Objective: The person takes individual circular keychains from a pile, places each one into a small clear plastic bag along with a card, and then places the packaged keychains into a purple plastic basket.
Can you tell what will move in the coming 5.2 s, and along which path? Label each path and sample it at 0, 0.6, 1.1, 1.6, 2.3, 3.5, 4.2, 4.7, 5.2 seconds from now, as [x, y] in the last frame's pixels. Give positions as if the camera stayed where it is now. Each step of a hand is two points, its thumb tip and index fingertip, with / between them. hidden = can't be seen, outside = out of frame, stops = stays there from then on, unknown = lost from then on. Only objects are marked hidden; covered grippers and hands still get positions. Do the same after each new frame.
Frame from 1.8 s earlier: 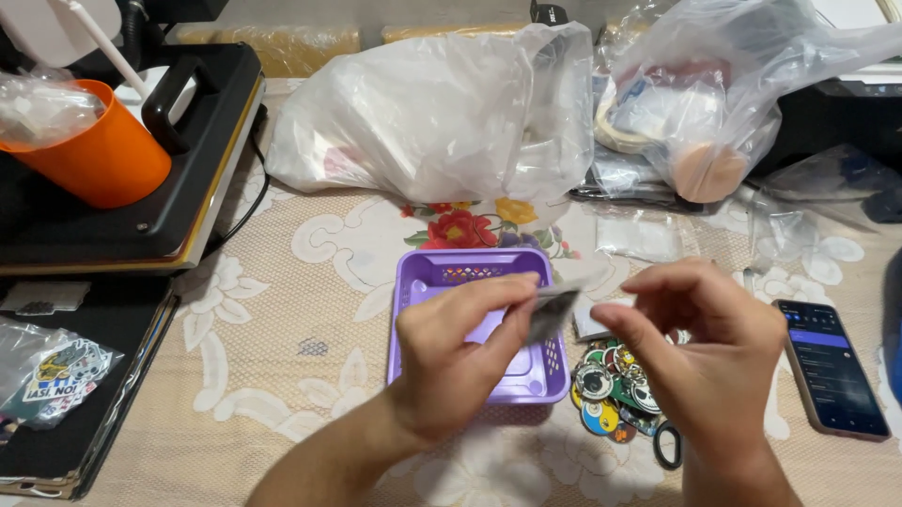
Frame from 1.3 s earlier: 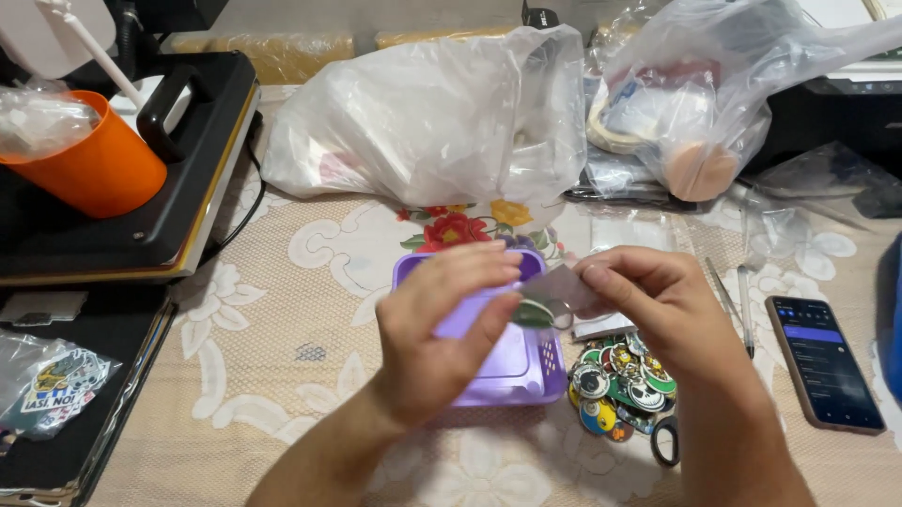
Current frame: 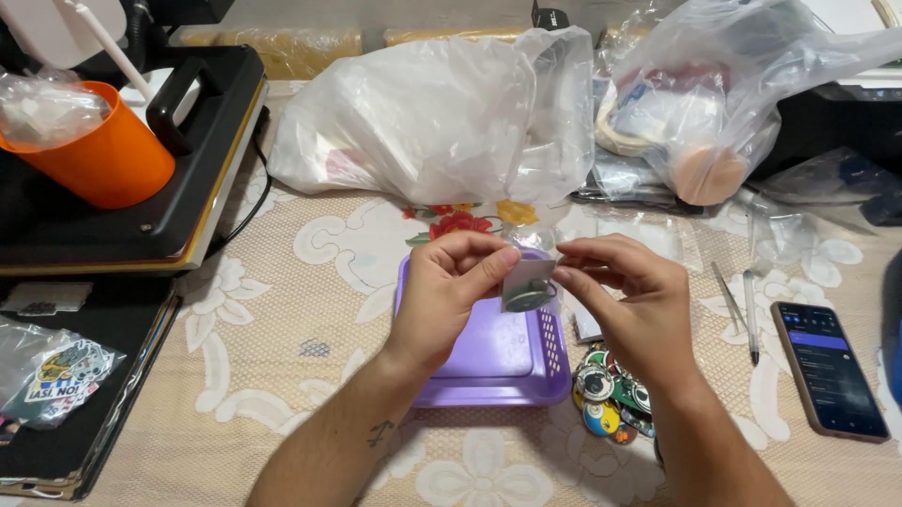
green round keychain: [527, 299] [539, 296] [501, 365] [525, 334] [561, 287] [570, 345] [549, 285] [543, 281] [483, 373]
black card with white back: [527, 282] [539, 278] [520, 353] [577, 290] [588, 281] [597, 322] [569, 280] [572, 276] [505, 365]
small clear plastic bag: [530, 279] [543, 276] [514, 348] [577, 288] [588, 285] [605, 330] [576, 274] [569, 272] [518, 371]
left hand: [510, 255]/[512, 244] [520, 263]/[519, 258] [515, 312]/[551, 328] [508, 244]/[583, 296] [534, 306]/[552, 293] [554, 376]/[551, 376] [547, 301]/[533, 290] [556, 309]/[519, 296] [507, 400]/[491, 333]
right hand: [554, 271]/[562, 248] [594, 251]/[585, 251] [554, 336]/[532, 302] [611, 267]/[625, 252] [628, 266]/[617, 272] [653, 302]/[635, 302] [621, 282]/[628, 263] [611, 262]/[619, 246] [557, 365]/[568, 339]

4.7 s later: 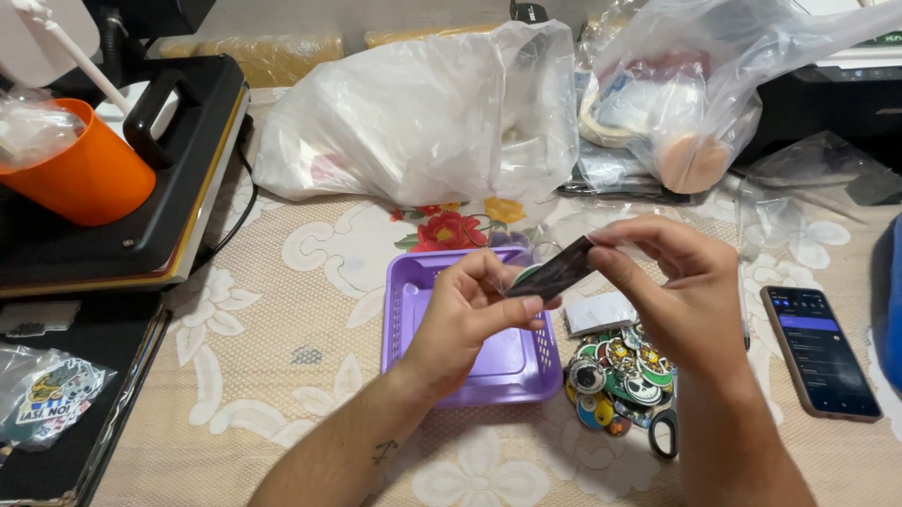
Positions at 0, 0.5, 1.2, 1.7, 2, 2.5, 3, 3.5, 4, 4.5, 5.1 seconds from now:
green round keychain: [526, 277] [473, 372] [486, 382] hidden hidden hidden hidden [484, 402] [481, 411] [468, 394] [467, 383]
black card with white back: [554, 272] [495, 363] [501, 367] [505, 371] [508, 373] [511, 379] [513, 385] [515, 393] [517, 403] [597, 373] [554, 386]
small clear plastic bag: [551, 268] [508, 368] [511, 376] [511, 379] [514, 382] [528, 386] [516, 394] [513, 400] [509, 411] [493, 407] [493, 385]
left hand: [540, 305]/[502, 294] [498, 398]/[480, 332] [485, 375]/[489, 348] [486, 382]/[492, 357] [487, 385]/[495, 361] [498, 401]/[512, 381] [482, 390]/[501, 370] [501, 416]/[506, 370] [496, 428]/[509, 383] [482, 389]/[472, 362] [471, 386]/[465, 361]
right hand: [592, 255]/[599, 239] [546, 360]/[556, 334] [536, 390]/[535, 394] [549, 381]/[527, 380] [531, 389]/[526, 388] [550, 376]/[542, 367] [544, 398]/[541, 359] [540, 390]/[531, 397] [531, 414]/[548, 416] [630, 387]/[644, 369] [587, 393]/[598, 382]

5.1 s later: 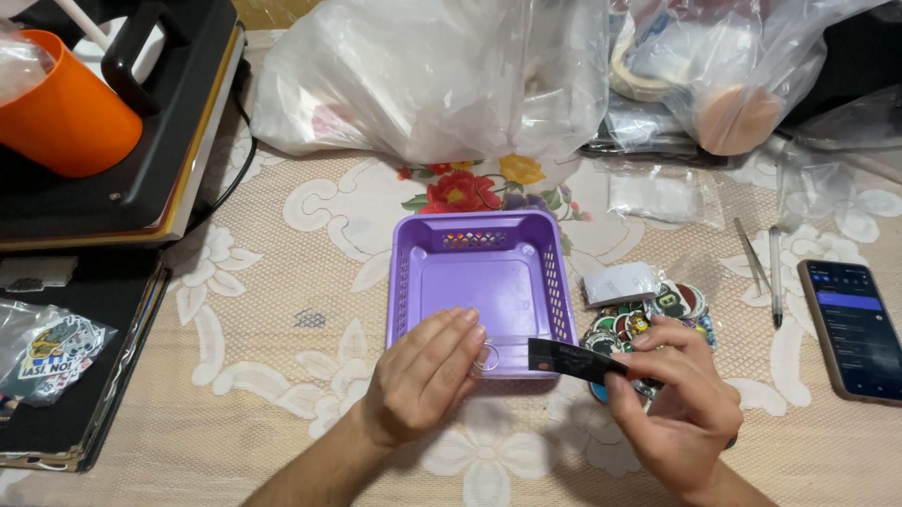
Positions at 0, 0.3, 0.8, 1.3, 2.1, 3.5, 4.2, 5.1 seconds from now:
green round keychain: [482, 355] [488, 359] [497, 367] [506, 374] [498, 360] [497, 361] [548, 303] [584, 276]
black card with white back: [575, 361] [546, 361] [543, 358] [540, 359] [540, 355] [513, 347] [547, 287] [589, 255]
small clear plastic bag: [510, 358] [527, 374] [527, 372] [530, 373] [530, 367] [523, 359] [552, 287] [592, 252]
left hand: [486, 358]/[481, 332] [503, 365]/[507, 345] [508, 366]/[504, 349] [513, 367]/[505, 348] [497, 362]/[495, 321] [497, 364]/[482, 339] [538, 246]/[534, 238] [570, 259]/[586, 214]
right hand: [610, 369]/[624, 358] [582, 367]/[588, 357] [580, 367]/[585, 361] [571, 367]/[566, 362] [573, 363]/[582, 368] [563, 365]/[556, 340] [595, 260]/[617, 192] [632, 254]/[660, 205]

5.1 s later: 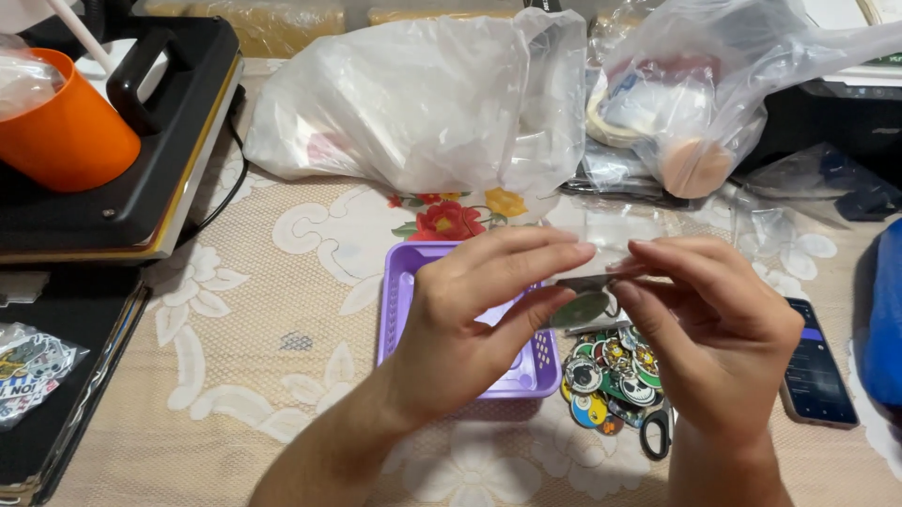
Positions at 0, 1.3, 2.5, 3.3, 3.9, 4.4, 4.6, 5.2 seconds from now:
green round keychain: [581, 307] [549, 250] [537, 336] [418, 308] stops
black card with white back: [585, 289] [549, 234] [536, 320] [416, 297] stops
small clear plastic bag: [588, 286] [552, 235] [539, 322] [418, 297] [421, 303] stops
pack of clear plastic bags: [630, 228] [630, 228] [630, 228] [630, 228] [630, 228] [630, 228] [630, 228] [651, 236]
left hand: [568, 291]/[584, 252] [419, 195]/[418, 186] [469, 270]/[474, 257] [357, 266]/[362, 266] [358, 274]/[361, 271] [516, 374]/[519, 359] [581, 355]/[586, 339] [637, 262]/[634, 213]
right hand: [618, 288]/[642, 246] [580, 216]/[580, 213] [566, 299]/[565, 295] [438, 272]/[435, 273] [659, 247]/[637, 227] [675, 312]/[669, 302] [648, 326]/[652, 306] [673, 293]/[672, 288]

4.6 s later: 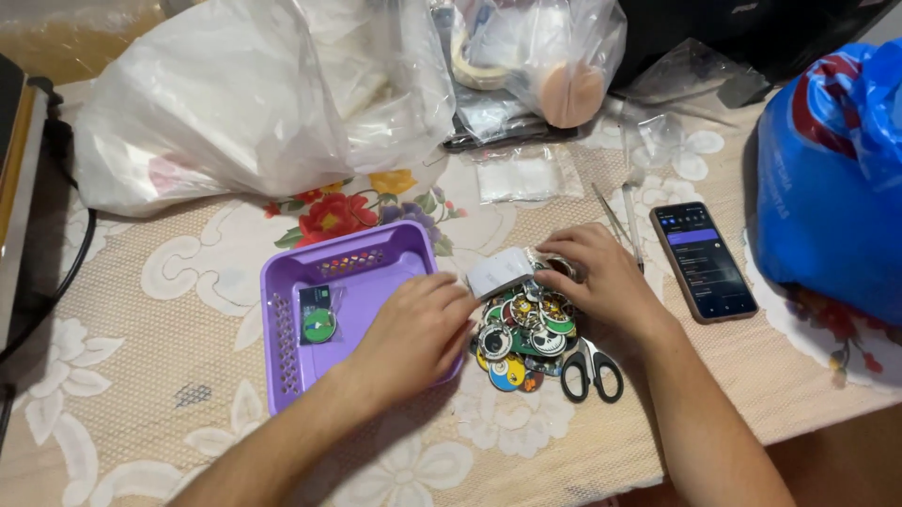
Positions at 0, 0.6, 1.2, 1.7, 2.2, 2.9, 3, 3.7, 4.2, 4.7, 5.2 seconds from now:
pack of clear plastic bags: [520, 177] [540, 176] [545, 190] [550, 210] [530, 212] [521, 203] [518, 199] [492, 179] [487, 215] stops
small clear plastic bag: hidden hidden hidden hidden [616, 211] [600, 230] [596, 225] [601, 200] [555, 235] [506, 272] [474, 309]
left hand: [471, 326]/[475, 309] [534, 205]/[521, 156] [539, 215]/[519, 166] [536, 215]/[538, 196] [518, 228]/[534, 204] [507, 215]/[517, 191] [506, 208]/[516, 183] [483, 190]/[479, 160] [569, 240]/[564, 191] [481, 269]/[485, 260] [438, 326]/[438, 307]
right hand: [538, 275]/[540, 254] [566, 231]/[564, 226] [578, 222]/[584, 207] [572, 216]/[618, 178] [596, 206]/[629, 184] [612, 208]/[600, 194] [618, 203]/[612, 187] [607, 209]/[605, 210] [572, 239]/[571, 229] [543, 260]/[537, 253] [505, 296]/[508, 280]

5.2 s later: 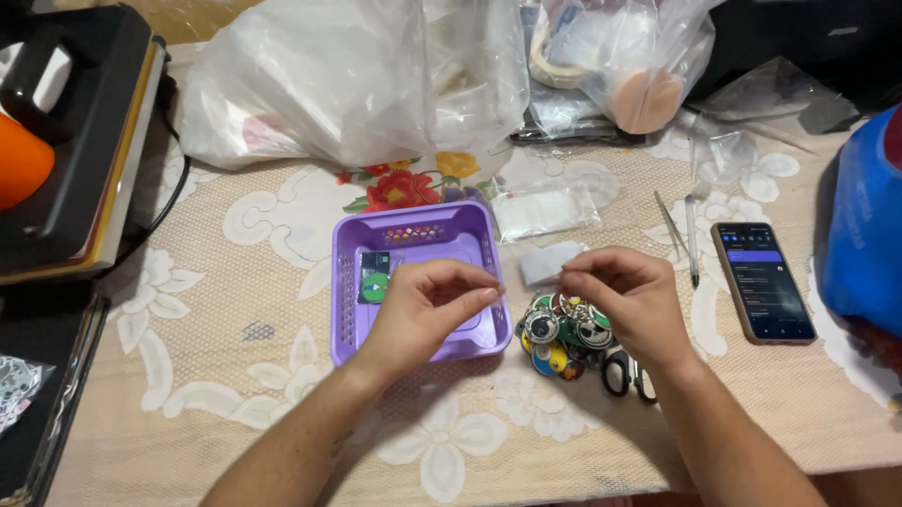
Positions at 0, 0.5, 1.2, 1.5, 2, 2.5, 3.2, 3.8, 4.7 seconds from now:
small clear plastic bag: [530, 286] [464, 264] [488, 279] [496, 284] [508, 292] [520, 283] [516, 281] [480, 336] hidden
stack of white-backed cards: [551, 262] [551, 262] [557, 262] [565, 262] [548, 291] [552, 288] [560, 287] [522, 346] [563, 249]
left hand: [496, 294]/[497, 278] [432, 265]/[432, 251] [553, 308]/[545, 236] [559, 295]/[564, 260] [539, 310]/[542, 287] [550, 311]/[553, 290] [552, 305]/[538, 277] [503, 360]/[522, 327] [542, 269]/[561, 228]
right hand: [560, 279]/[564, 265] [584, 256]/[596, 247] [563, 245]/[563, 251] [596, 242]/[576, 252] [567, 290]/[545, 277] [575, 283]/[563, 275] [597, 291]/[553, 271] [546, 353]/[503, 325] [677, 261]/[692, 258]

